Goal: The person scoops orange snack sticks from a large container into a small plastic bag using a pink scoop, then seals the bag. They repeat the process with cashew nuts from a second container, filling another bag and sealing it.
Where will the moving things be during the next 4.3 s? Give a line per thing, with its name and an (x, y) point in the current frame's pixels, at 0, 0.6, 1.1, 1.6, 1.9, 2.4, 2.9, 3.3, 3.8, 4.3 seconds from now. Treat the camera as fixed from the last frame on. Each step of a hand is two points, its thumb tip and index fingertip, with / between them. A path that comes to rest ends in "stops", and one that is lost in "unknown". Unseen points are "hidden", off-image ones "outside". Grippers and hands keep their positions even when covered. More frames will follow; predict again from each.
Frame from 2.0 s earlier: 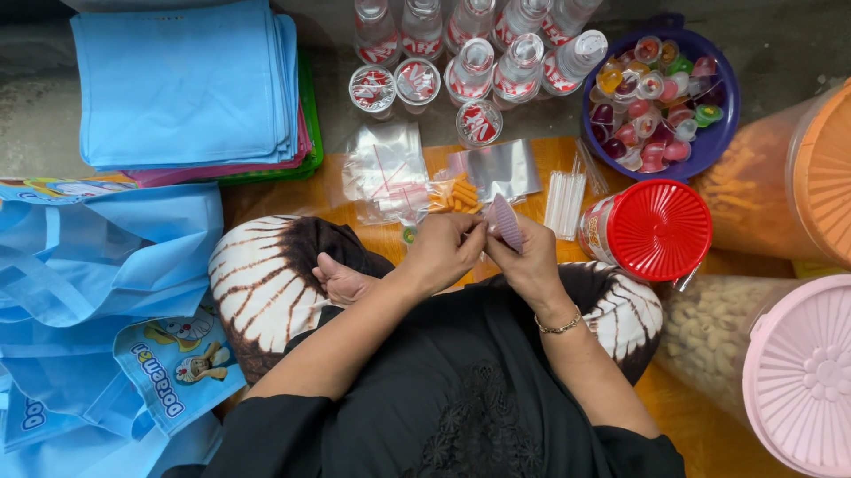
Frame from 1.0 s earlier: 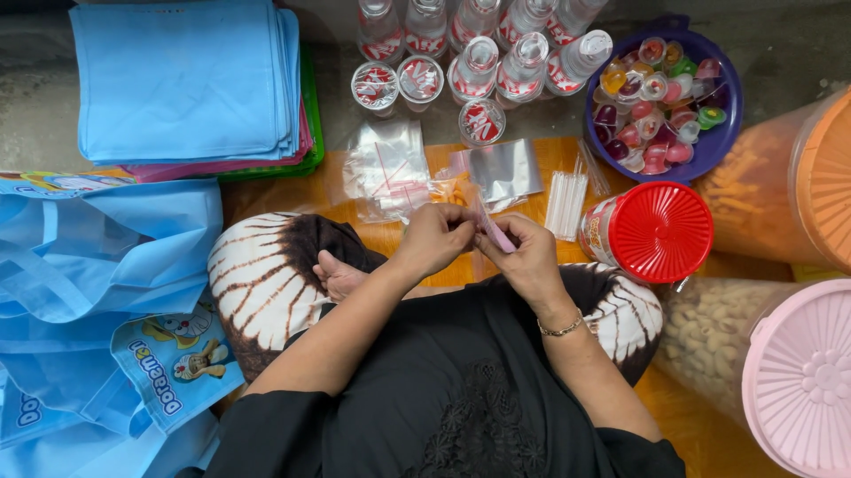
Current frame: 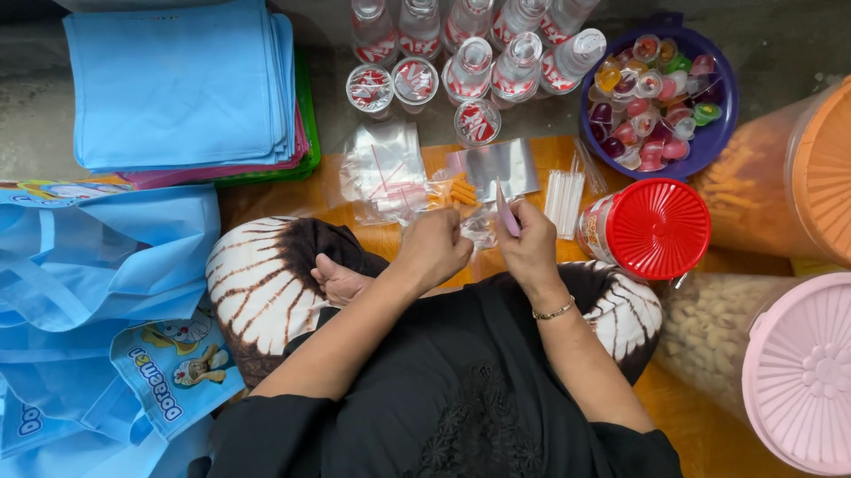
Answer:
pink scoop: (507, 215) (559, 169) (511, 183) (562, 160) (557, 164) (519, 185) (713, 216) (647, 205) (723, 348) outside
small clear zip bag: (479, 231) (452, 228) (452, 233) (454, 236) (454, 234) (446, 237) (453, 236) (459, 243) (450, 240) (464, 251)
red-lidded jar: (646, 228) (646, 228) (646, 228) (646, 228) (646, 228) (646, 228) (646, 229) (584, 199) (574, 191) (574, 191)
pack of white straws: (564, 203) (545, 187) (535, 178) (526, 217) (526, 217) (504, 235) stops
left hand: (468, 238)/(454, 244) (450, 227)/(438, 234) (450, 236)/(439, 239) (454, 241)/(442, 247) (446, 244)/(436, 247) (447, 245)/(436, 248) (454, 244)/(435, 247) (457, 247)/(447, 249) (448, 246)/(440, 249) (461, 251)/(444, 255)
right hand: (500, 218)/(504, 220) (557, 194)/(570, 181) (514, 212)/(530, 182) (561, 190)/(580, 177) (557, 193)/(578, 171) (528, 214)/(544, 192) (705, 248)/(705, 257) (624, 225)/(623, 236) (802, 317)/(801, 325) (846, 430)/(837, 460)

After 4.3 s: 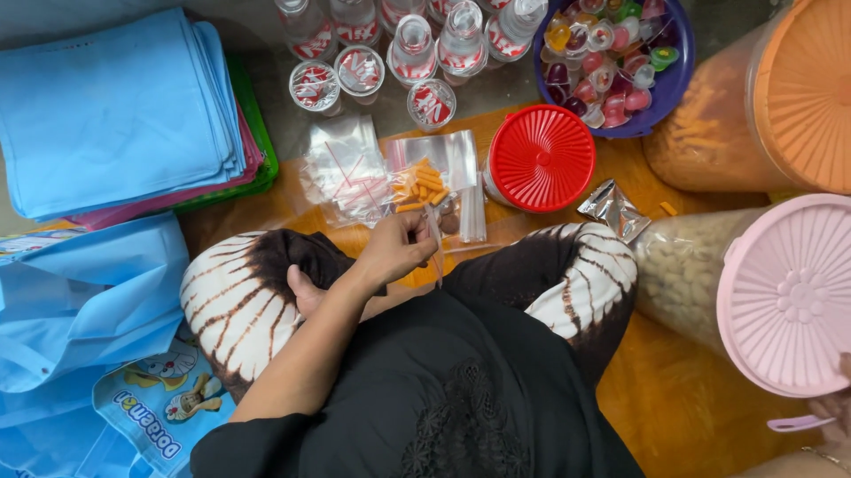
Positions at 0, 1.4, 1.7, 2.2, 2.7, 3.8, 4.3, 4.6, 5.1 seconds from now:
pink scoop: (800, 424) (819, 362) (825, 175) (748, 79) (720, 69) hidden hidden hidden (573, 196)
small clear zip bag: (435, 242) (441, 241) (439, 244) (432, 246) (436, 243) (466, 241) (485, 225) (497, 219) (515, 229)
large clear tub of pale snacks: (718, 281) (711, 199) stops
round pink lid: (802, 296) (735, 206) (735, 206) (733, 199) (734, 192) hidden hidden outside outside
left hand: (432, 242)/(415, 248) (437, 239)/(423, 245) (437, 245)/(421, 250) (430, 247)/(413, 255) (436, 244)/(419, 250) (460, 245)/(463, 220) (466, 207)/(490, 193) (481, 201)/(495, 192) (511, 193)/(516, 188)
right hand: (834, 355)/(829, 384) (782, 336)/(771, 338) (810, 148)/(811, 147) (742, 102)/(741, 81) (715, 89)/(719, 77) unknown

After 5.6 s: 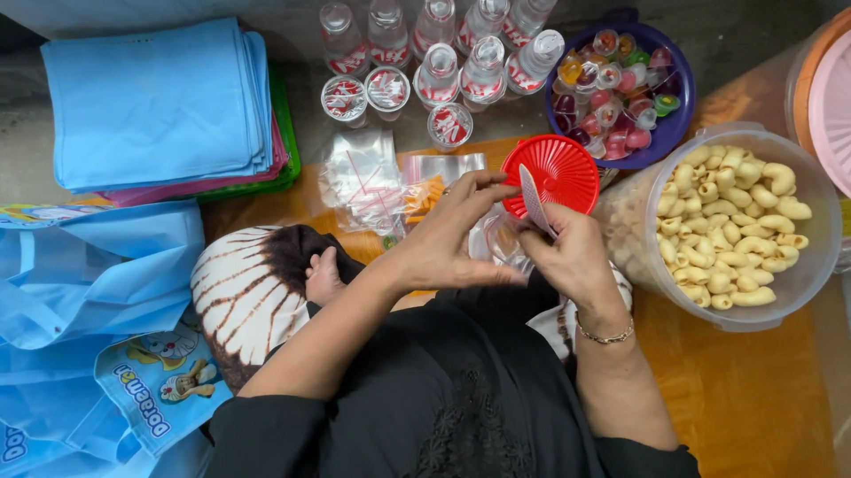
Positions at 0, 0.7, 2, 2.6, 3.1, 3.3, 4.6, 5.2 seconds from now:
pink scoop: (535, 204) (514, 238) (773, 175) (716, 215) (697, 236) (710, 238) (762, 242) (798, 215)
small clear zip bag: (499, 242) (502, 218) (553, 239) (561, 243) (586, 246) (609, 239) (715, 243) (714, 235)
left hand: (519, 288)/(522, 192) (494, 255)/(498, 199) (569, 257)/(541, 212) (574, 263)/(547, 223) (588, 272)/(567, 225) (610, 262)/(592, 216) (712, 278)/(698, 216) (712, 268)/(697, 205)
right hand: (522, 232)/(516, 225) (497, 253)/(502, 242) (803, 193)/(805, 188) (738, 217)/(735, 212) (709, 240)/(700, 223) (718, 240)/(707, 236) (796, 236)/(780, 220) outside

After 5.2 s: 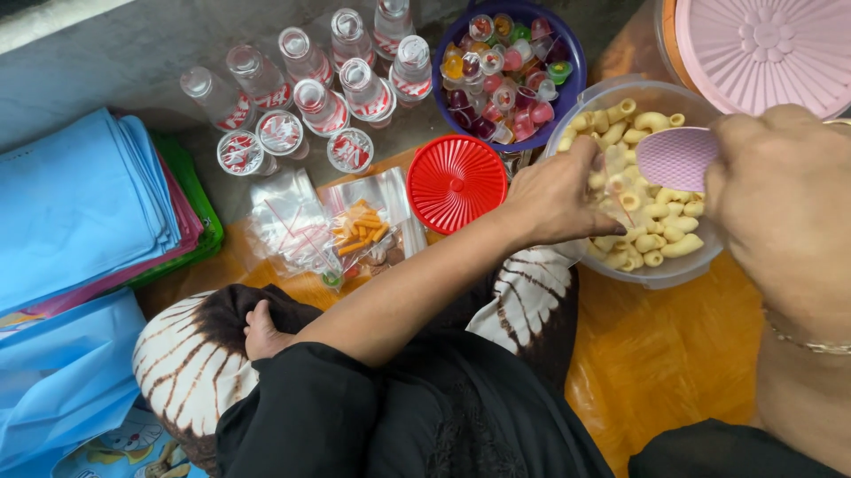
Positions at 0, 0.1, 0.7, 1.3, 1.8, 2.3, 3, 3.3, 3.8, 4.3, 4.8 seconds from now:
pink scoop: (681, 158) (724, 152) (671, 190) (634, 219) (658, 189) (681, 173) (661, 183) (657, 182) (698, 145) (843, 147) (755, 167)
small clear zip bag: (614, 195) (597, 186) (556, 197) (560, 200) (590, 196) (629, 194) (603, 233) (600, 241) (617, 208) (630, 195) (649, 180)
left hand: (619, 229)/(594, 169) (601, 223)/(577, 164) (567, 227)/(540, 171) (573, 235)/(543, 182) (590, 231)/(574, 174) (629, 223)/(603, 177) (640, 234)/(632, 178) (638, 214)/(634, 192) (663, 188)/(668, 164) (675, 182)/(684, 129) (685, 175)/(699, 121)
right hand: (728, 155)/(737, 157) (773, 142)/(780, 163) (709, 193)/(709, 194) (644, 216)/(635, 221) (672, 185)/(657, 171) (706, 160)/(687, 145) (676, 168)/(686, 154) (685, 172)/(701, 170) (755, 148)/(745, 115) (727, 168)/(833, 86) (675, 181)/(710, 138)

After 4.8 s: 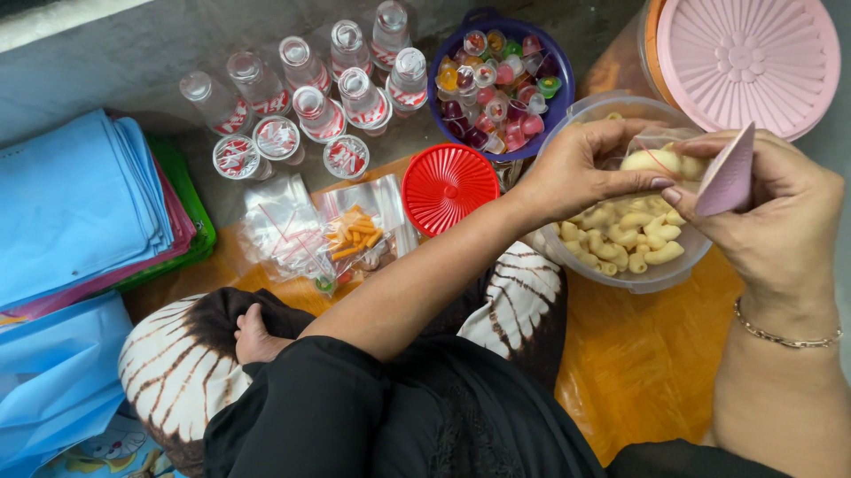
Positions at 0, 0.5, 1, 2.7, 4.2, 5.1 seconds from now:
pink scoop: (727, 177) (740, 166) (729, 170) (774, 207) (752, 125) (632, 169)
small clear zip bag: (632, 189) (633, 181) (638, 184) (778, 119) (589, 160) (541, 217)
left hand: (665, 184)/(677, 134) (662, 168)/(671, 131) (650, 146)/(639, 171) (577, 127)/(578, 112) (546, 216)/(544, 146) (555, 202)/(550, 197)
right hand: (655, 189)/(687, 149) (672, 182)/(706, 152) (673, 179)/(691, 161) (764, 128)/(768, 123) (677, 128)/(700, 128) (586, 173)/(608, 159)

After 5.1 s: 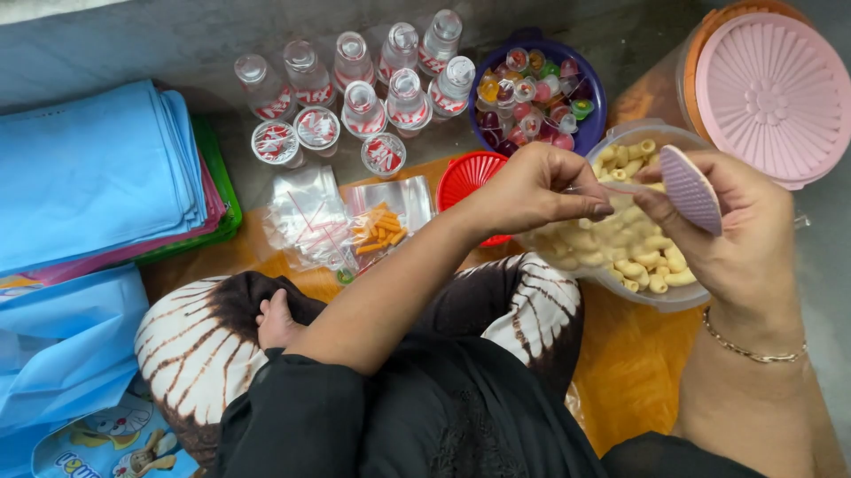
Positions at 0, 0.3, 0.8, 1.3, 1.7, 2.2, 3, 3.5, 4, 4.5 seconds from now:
pink scoop: (690, 191) (651, 226) (639, 219) (638, 206) (639, 228) (629, 228) (638, 233) (702, 185) (641, 186) (653, 226)
small clear zip bag: (592, 228) (573, 227) (570, 232) (565, 234) (557, 243) (549, 255) (587, 215) (573, 223) (559, 222) (590, 211)
left hand: (609, 215)/(602, 211) (605, 220)/(571, 202) (596, 236)/(592, 211) (602, 230)/(574, 206) (599, 232)/(560, 209) (592, 257)/(553, 219) (608, 228)/(578, 169) (581, 257)/(562, 194) (556, 259)/(543, 200) (606, 259)/(575, 184)
right hand: (643, 191)/(666, 179) (614, 214)/(634, 192) (601, 211)/(607, 187) (600, 207)/(605, 208) (603, 218)/(595, 202) (597, 233)/(594, 232) (600, 234)/(591, 223) (709, 187)/(724, 191) (667, 191)/(663, 195) (657, 216)/(651, 221)

